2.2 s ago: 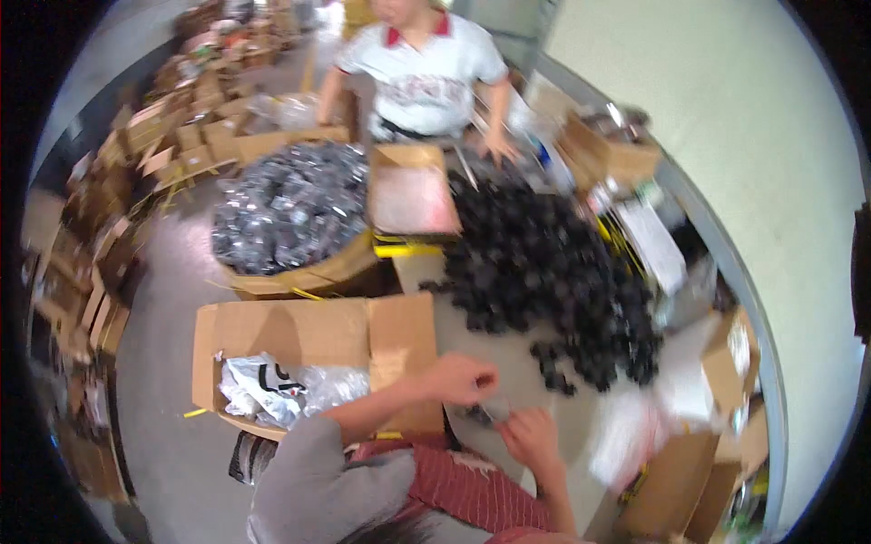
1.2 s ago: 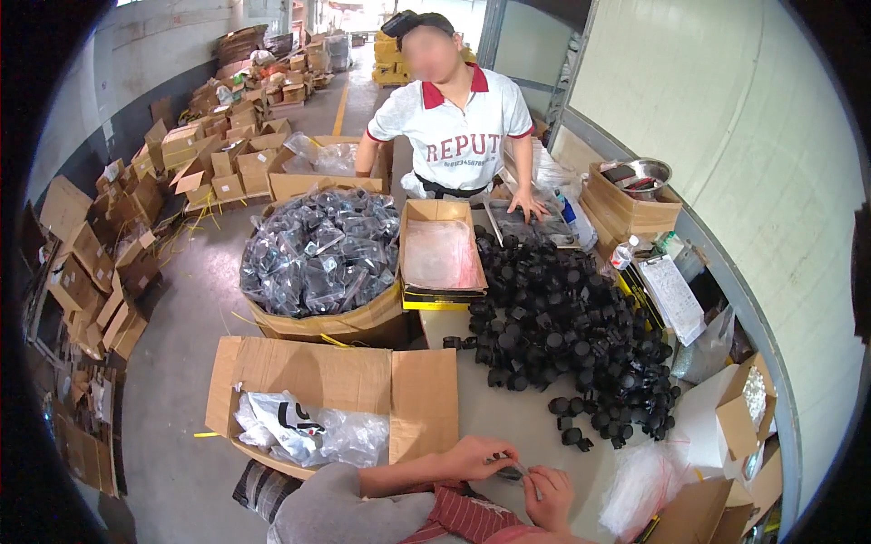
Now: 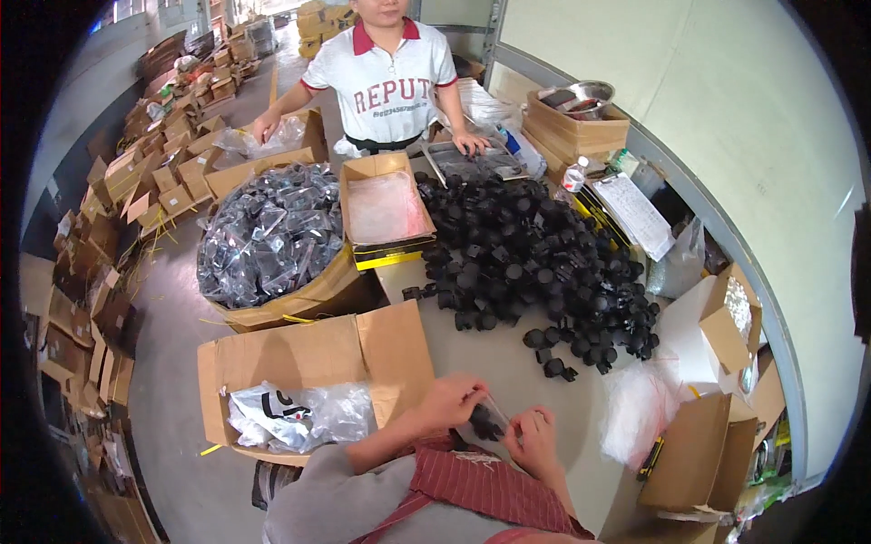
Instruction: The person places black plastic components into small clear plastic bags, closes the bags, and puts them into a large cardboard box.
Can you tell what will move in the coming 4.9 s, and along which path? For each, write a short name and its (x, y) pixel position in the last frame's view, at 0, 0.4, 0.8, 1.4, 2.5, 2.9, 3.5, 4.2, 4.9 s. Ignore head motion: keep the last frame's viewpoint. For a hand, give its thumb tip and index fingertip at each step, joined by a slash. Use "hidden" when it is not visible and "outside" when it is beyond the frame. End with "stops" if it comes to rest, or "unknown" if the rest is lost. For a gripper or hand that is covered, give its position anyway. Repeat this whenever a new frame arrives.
clear zip bag with black casters: (489, 419) (506, 417) (552, 467) (647, 474) hidden hidden hidden hidden hidden
small clear zip bag: hidden hidden hidden hidden (623, 426) (542, 375) (514, 389) (498, 403) (515, 432)
left hand: (484, 397)/(484, 391) (499, 391)/(498, 390) (551, 451)/(553, 452) unknown
right hand: (511, 429)/(514, 423) (526, 443)/(531, 441) (559, 440)/(534, 434) (641, 485)/(657, 471) (632, 424)/(629, 423) (568, 420)/(572, 406) (539, 403)/(537, 398) (531, 423)/(532, 428) (520, 427)/(513, 436)

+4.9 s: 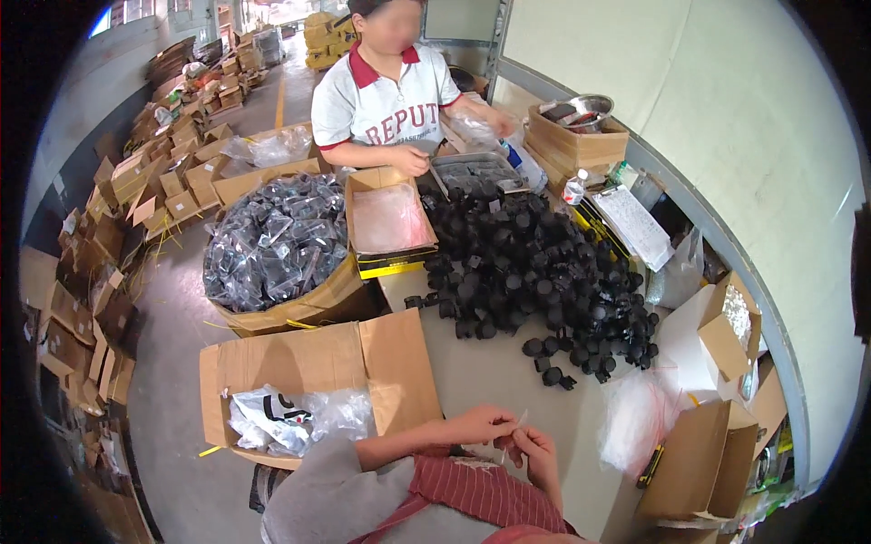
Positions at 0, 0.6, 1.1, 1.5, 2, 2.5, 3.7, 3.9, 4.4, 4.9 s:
small clear zip bag: (513, 438) (509, 403) (503, 370) (465, 326) (472, 378) (472, 378) (474, 382) (476, 382) (482, 376) (469, 384)
black plastic caster wheel: (558, 378) (558, 378) (558, 378) (555, 374) (520, 417) (523, 404) (496, 416) (497, 412) (493, 401) (483, 392)
left hand: (517, 428)/(513, 436) (498, 420)/(492, 413) (469, 396)/(475, 382) (448, 362)/(453, 353) (478, 410)/(481, 401) (482, 409)/(486, 393) (480, 421)/(496, 399) (478, 421)/(495, 397) (470, 409)/(477, 388) (482, 420)/(494, 402)
right hand: (518, 433)/(511, 442) (522, 424)/(528, 412) (513, 403)/(517, 386) (550, 386)/(566, 369) (520, 424)/(525, 407) (534, 407)/(546, 392) (498, 436)/(500, 411) (494, 429)/(503, 403) (485, 418)/(499, 402) (484, 419)/(492, 407)

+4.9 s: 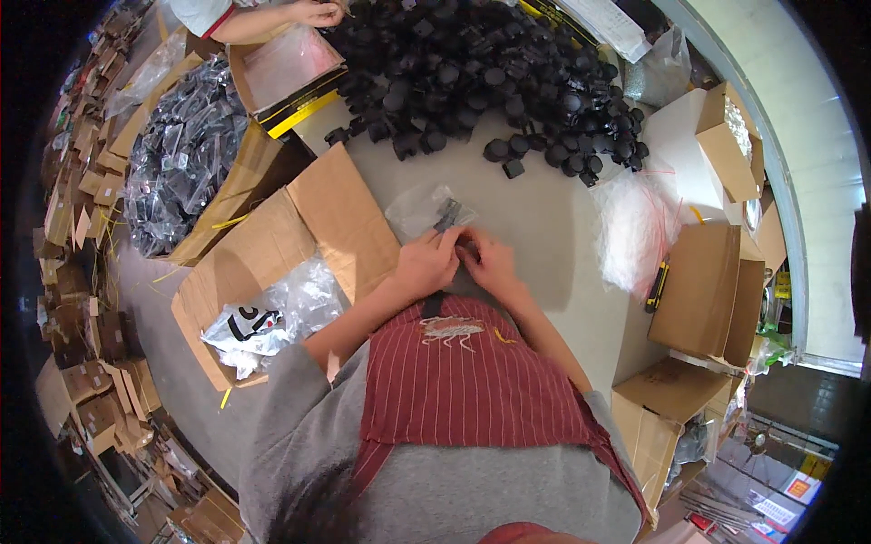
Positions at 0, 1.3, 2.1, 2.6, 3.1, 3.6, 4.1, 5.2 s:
black plastic caster wheel: (449, 219) (429, 206) (430, 205) (431, 204) (429, 203) (429, 209) (429, 205) (440, 206)
black plastic caster wheel: (504, 156) (489, 221) (497, 240) (498, 256) (510, 236) (471, 252) (467, 248) (464, 235)
left hand: (456, 253)/(465, 229) (430, 254)/(435, 229) (439, 245)/(434, 224) (440, 244)/(435, 233) (443, 241)/(436, 235) (455, 243)/(445, 242) (442, 256)/(436, 244) (446, 263)/(439, 253)
right hand: (460, 249)/(465, 233) (498, 225)/(504, 222) (487, 248)/(513, 225) (491, 268)/(502, 244) (523, 225)/(507, 218) (473, 241)/(464, 243) (462, 255)/(474, 257) (459, 261)/(476, 244)

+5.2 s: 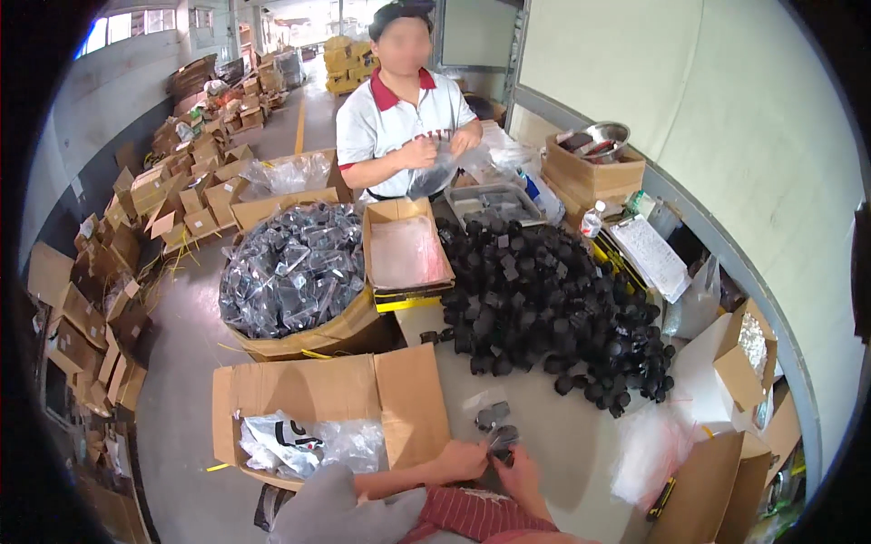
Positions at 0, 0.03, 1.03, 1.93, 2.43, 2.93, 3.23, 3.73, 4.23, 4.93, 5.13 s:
small clear zip bag: (491, 419) (495, 420) (489, 418) (501, 448) (498, 472) (501, 467) (504, 468) (498, 473) (492, 463) (499, 463) (527, 479)
left hand: (481, 460)/(477, 451) (483, 460)/(479, 452) (494, 462)/(496, 449) (494, 431)/(486, 429) (491, 455)/(502, 444) (502, 456)/(504, 449) (507, 455)/(510, 448) (502, 456)/(505, 451) (489, 441)/(487, 436) (499, 438)/(498, 440) (528, 457)/(528, 458)
right hand: (492, 461)/(510, 451) (493, 459)/(511, 451) (504, 446)/(508, 451) (509, 465)/(515, 460) (510, 476)/(515, 470) (513, 471)/(516, 465) (513, 463)/(519, 455) (511, 463)/(514, 456) (508, 468)/(513, 466) (527, 485)/(531, 487) (557, 481)/(521, 486)

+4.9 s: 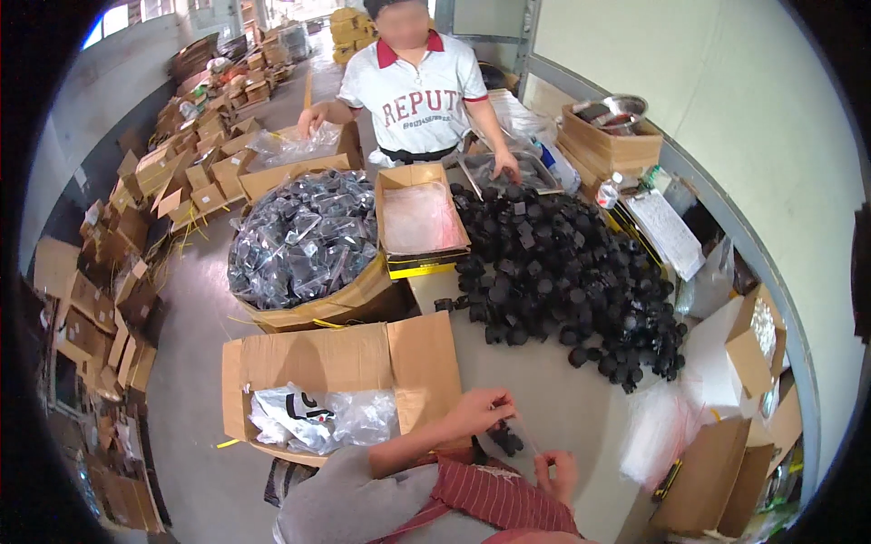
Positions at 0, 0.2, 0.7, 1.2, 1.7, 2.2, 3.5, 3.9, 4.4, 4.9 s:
small clear zip bag: (512, 435) (540, 452) (629, 465) outside hidden hidden hidden hidden hidden hidden
small clear zip bag: hidden hidden hidden hidden hidden (670, 430) (523, 421) (530, 415) (514, 428) (513, 436)
left hand: (512, 409)/(511, 412) (542, 429)/(541, 431) (519, 421)/(534, 404) (498, 416)/(512, 404) (507, 426)/(521, 417) (516, 421)/(523, 411) (507, 411)/(507, 393) (513, 394)/(519, 384) (534, 443)/(515, 440) (530, 437)/(525, 447)
right hand: (539, 459)/(542, 461) (569, 455)/(532, 459) (617, 486)/(637, 461) outside (651, 439)/(663, 438) (666, 439)/(668, 439) (552, 443)/(553, 439) (557, 445)/(555, 446) (519, 448)/(519, 448) (534, 446)/(528, 452)

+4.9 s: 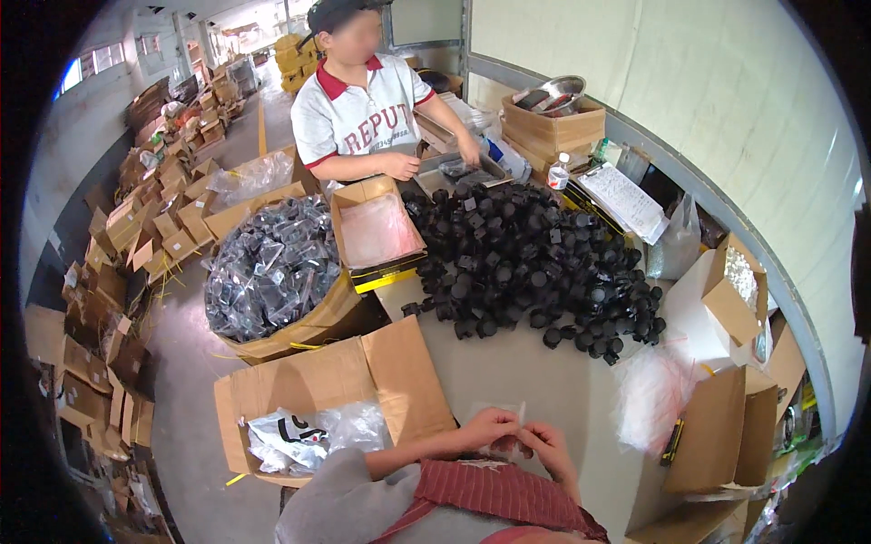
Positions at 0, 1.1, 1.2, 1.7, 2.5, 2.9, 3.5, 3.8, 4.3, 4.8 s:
small clear zip bag: (501, 427) (519, 395) (521, 395) (403, 343) (480, 361) (495, 377) (478, 386) stops
black plastic caster wheel: hidden hidden hidden hidden (559, 384) (556, 395) (520, 417) (511, 427) (515, 419) (505, 409)
left hand: (519, 425)/(516, 436) (500, 410)/(504, 396) (498, 407)/(503, 394) (397, 344)/(394, 335) (484, 400)/(496, 389) (487, 416)/(499, 408) (489, 421)/(488, 414) (487, 419)/(483, 410) (493, 412)/(491, 407) (496, 412)/(497, 405)
right hand: (524, 433)/(519, 440) (538, 414)/(539, 399) (539, 409)/(542, 391) (551, 341)/(569, 312) (573, 404)/(582, 369) (547, 401)/(568, 395) (535, 428)/(525, 415) (504, 442)/(510, 424) (513, 425)/(511, 416) (503, 421)/(515, 407)

